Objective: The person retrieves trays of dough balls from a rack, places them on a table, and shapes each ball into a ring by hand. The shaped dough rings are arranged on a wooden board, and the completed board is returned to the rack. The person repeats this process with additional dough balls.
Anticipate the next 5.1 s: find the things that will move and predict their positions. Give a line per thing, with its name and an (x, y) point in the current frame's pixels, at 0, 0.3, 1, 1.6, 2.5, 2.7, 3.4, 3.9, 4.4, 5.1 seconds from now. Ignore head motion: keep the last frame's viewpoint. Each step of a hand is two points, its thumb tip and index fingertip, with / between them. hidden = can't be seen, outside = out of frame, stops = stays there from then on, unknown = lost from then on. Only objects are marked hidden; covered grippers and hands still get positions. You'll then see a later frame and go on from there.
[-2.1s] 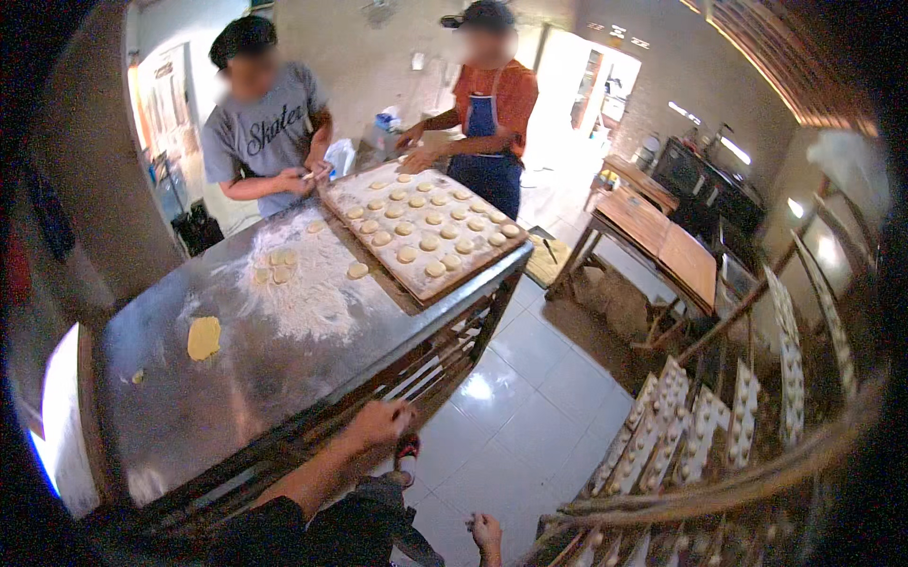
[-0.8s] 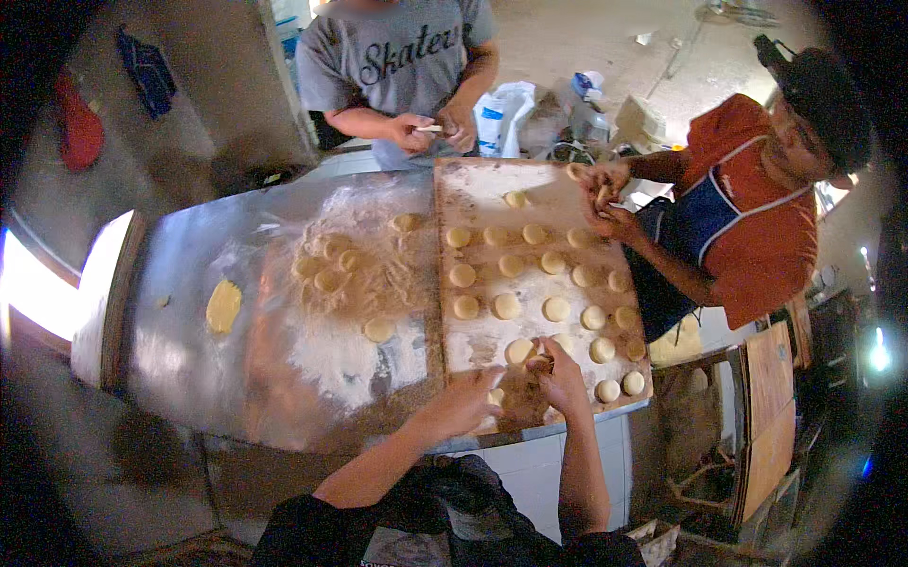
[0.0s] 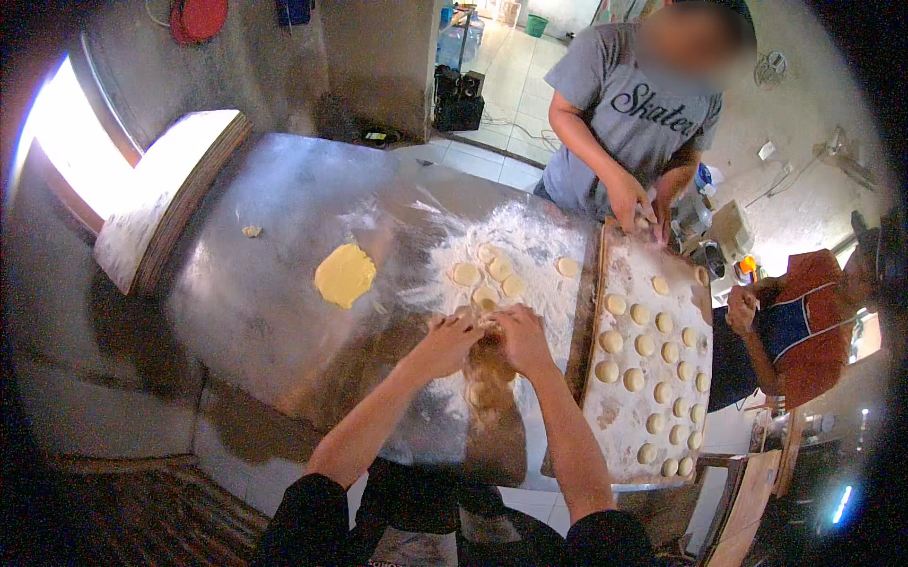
dough piece 1: (487, 323) (479, 338) (467, 342) (501, 363) (619, 423) (596, 442) stops
dough piece 2: hidden hidden (635, 369) (635, 369) (635, 369) (635, 369) (639, 369) (514, 322) (491, 317) (571, 348)
left hand: (467, 348)/(485, 329) (466, 346)/(459, 338) (449, 336)/(456, 314) (515, 355)/(509, 342) (626, 422)/(616, 408) (612, 413)/(599, 382) (625, 383)/(631, 369) (499, 326)/(497, 316) (476, 313)/(484, 286) (571, 340)/(577, 329)
right hand: (498, 339)/(494, 315) (486, 344)/(492, 330) (459, 339)/(472, 310) (523, 353)/(525, 330) (639, 419)/(631, 404) (623, 429)/(654, 406) (643, 374)/(649, 362) (515, 328)/(524, 318) (496, 322)/(497, 302) (601, 349)/(581, 312)

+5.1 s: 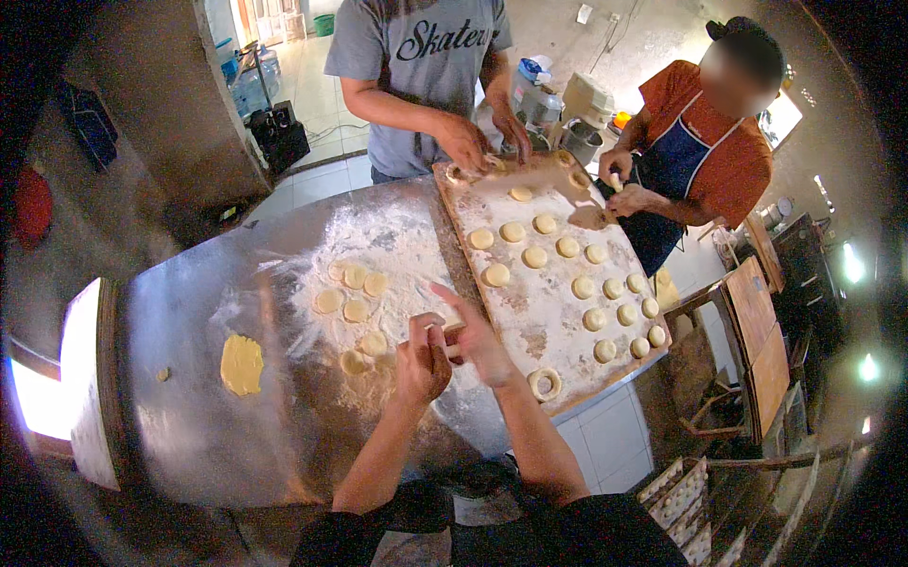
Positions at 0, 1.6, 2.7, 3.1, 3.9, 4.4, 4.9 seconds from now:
dough piece 2: (444, 337) (528, 348) stops
dough piece 3: (604, 350) (619, 346) (373, 390) (452, 370) (608, 346) (585, 362) (586, 375)
dough piece 4: hidden hidden hidden hidden (649, 345) (649, 345) (627, 329)
left hand: (439, 330)/(438, 317) (601, 339)/(598, 325) (361, 388)/(346, 365) (423, 352)/(420, 343) (611, 344)/(607, 327) (582, 375)/(574, 331) (593, 326)/(588, 309)
right hand: (458, 332)/(436, 296) (602, 357)/(612, 341) (379, 374)/(374, 344) (438, 353)/(436, 323) (620, 337)/(615, 319) (596, 365)/(613, 326) (617, 330)/(627, 317)

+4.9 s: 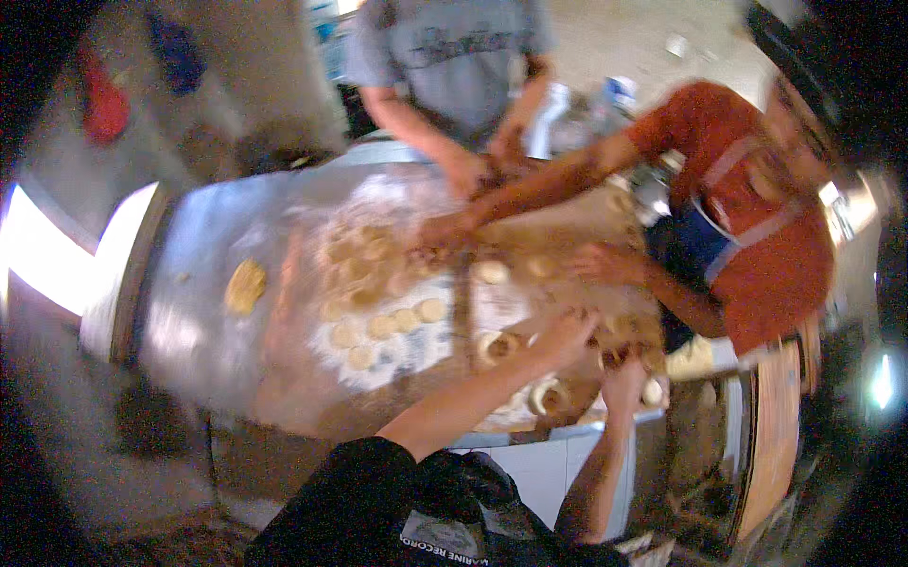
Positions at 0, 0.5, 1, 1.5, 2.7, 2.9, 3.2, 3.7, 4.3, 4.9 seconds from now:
dough piece 4: (614, 360) (384, 347) (344, 330) (341, 321) (578, 323) (547, 343) stops
dough piece 5: hidden hidden hidden hidden (631, 389) (631, 389) (631, 389) (622, 381) (370, 337) (309, 308)
left hand: (572, 342)/(574, 323) (329, 351)/(329, 342) (334, 335)/(336, 319) (330, 309)/(335, 288) (582, 327)/(572, 304) (568, 307)/(552, 269) (558, 333)/(556, 292) (610, 343)/(610, 326) (367, 365)/(363, 346) (312, 317)/(300, 294)
right hand: (603, 358)/(620, 348) (388, 349)/(393, 337) (349, 325)/(361, 310) (349, 298)/(361, 278) (598, 316)/(590, 295) (572, 317)/(600, 300) (565, 345)/(593, 308) (609, 380)/(620, 373) (374, 338)/(385, 328) (320, 318)/(333, 293)

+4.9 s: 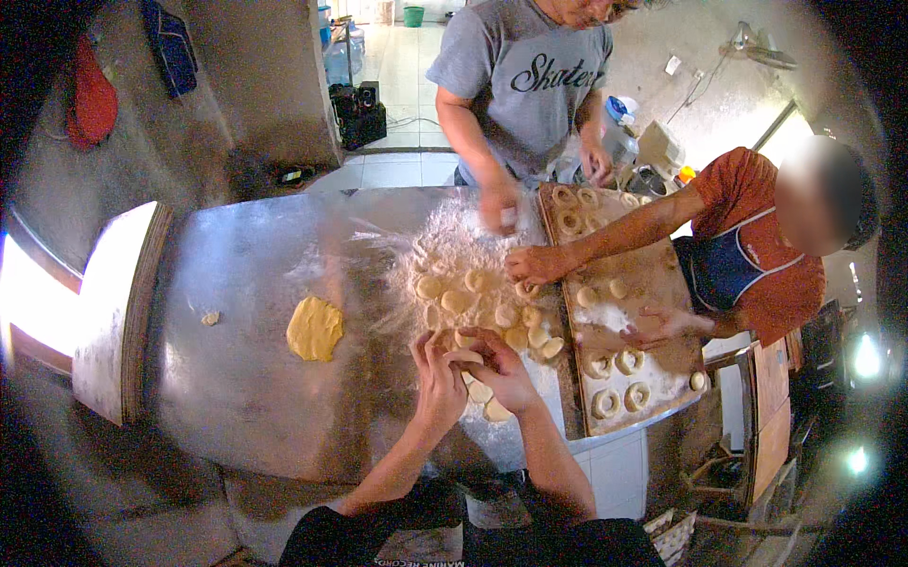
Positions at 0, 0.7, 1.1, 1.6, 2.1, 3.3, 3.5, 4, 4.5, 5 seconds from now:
dough piece 5: (463, 357) (556, 369) (654, 370) (688, 378) (668, 373) (664, 387) stops
dough piece 6: hidden hidden hidden hidden hidden hidden (491, 378) (475, 375) (535, 359) (668, 377)
dough piece 10: (697, 381) (697, 381) (697, 381) (697, 381) (697, 381) (502, 322) hidden hidden hidden hidden
left hand: (459, 365)/(452, 344) (551, 353)/(553, 341) (650, 359)/(655, 352) (698, 373)/(692, 360) (665, 373)/(668, 333) (444, 343)/(441, 325) (463, 363)/(455, 353) (481, 379)/(472, 358) (532, 352)/(527, 337) (663, 353)/(659, 346)
right hand: (469, 366)/(468, 336) (583, 358)/(569, 316) (660, 373)/(658, 336) (705, 369)/(690, 354) (673, 373)/(696, 348) (498, 341)/(500, 325) (501, 376)/(508, 358) (493, 357)/(500, 326) (555, 351)/(545, 327) (688, 353)/(674, 338)

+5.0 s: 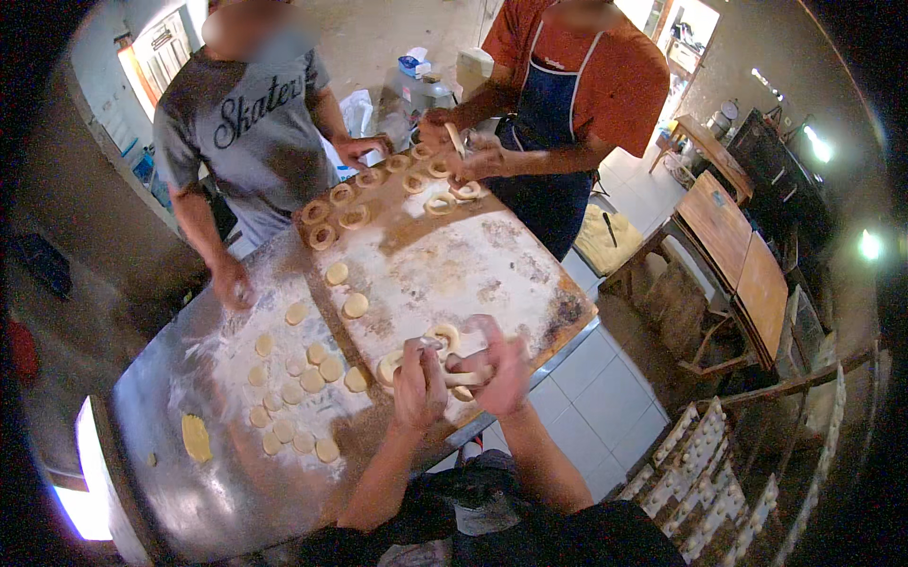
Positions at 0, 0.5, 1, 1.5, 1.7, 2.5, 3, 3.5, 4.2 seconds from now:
dough piece 6: (461, 377) (521, 334) (491, 321) stops
dough piece 7: (326, 449) (326, 449) (326, 449) (326, 449) (331, 464) (260, 479) (312, 422) (503, 340) (543, 322)
left hand: (434, 353)/(432, 345) (509, 314)/(497, 304) (482, 315)/(456, 278) (415, 420)/(386, 386) (324, 489)/(307, 479) (254, 479)/(233, 458) (325, 416)/(311, 398) (500, 325)/(497, 320) (540, 326)/(524, 282)
right hand: (467, 340)/(455, 320) (527, 303)/(513, 286) (493, 310)/(509, 269) (433, 406)/(430, 382) (335, 460)/(344, 450) (255, 464)/(250, 445) (305, 405)/(307, 376) (521, 330)/(509, 312) (550, 317)/(575, 283)

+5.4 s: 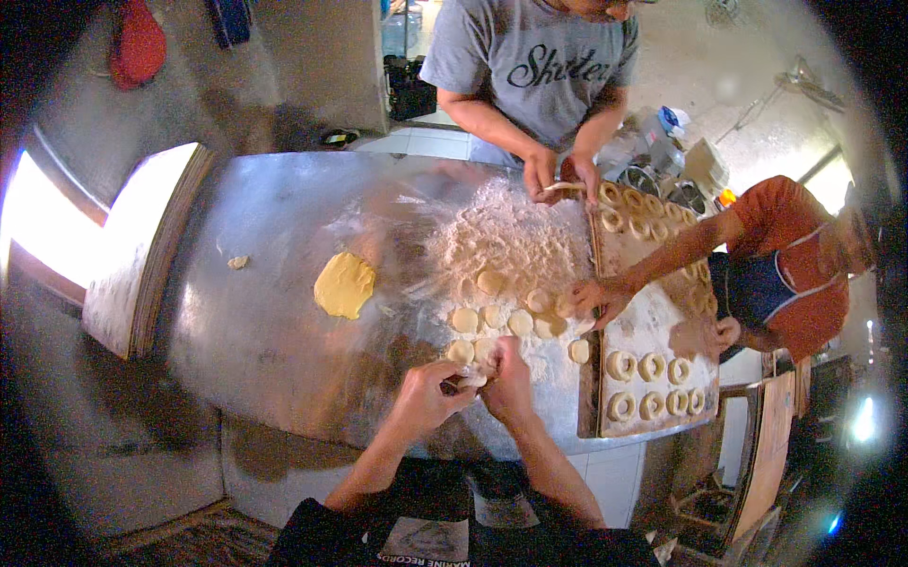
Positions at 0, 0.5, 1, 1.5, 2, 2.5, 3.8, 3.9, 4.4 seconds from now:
dough piece 8: (471, 377) (478, 367) (597, 352) (720, 384) (735, 377) (716, 382) (714, 393) stops
dough piece 9: hidden hidden hidden hidden hidden hidden (498, 353) (498, 347) (585, 324)
left hand: (472, 387)/(471, 368) (463, 349)/(467, 333) (593, 357)/(591, 334) (728, 376)/(724, 368) (742, 374)/(735, 360) (714, 384)/(721, 359) (474, 355)/(472, 328) (480, 355)/(475, 326) (574, 333)/(557, 308)
right hand: (474, 366)/(482, 344) (490, 346)/(492, 327) (640, 353)/(622, 318) (724, 376)/(723, 361) (748, 371)/(739, 364) (719, 379)/(735, 367) (492, 342)/(502, 307) (497, 344)/(502, 310) (620, 319)/(607, 293)

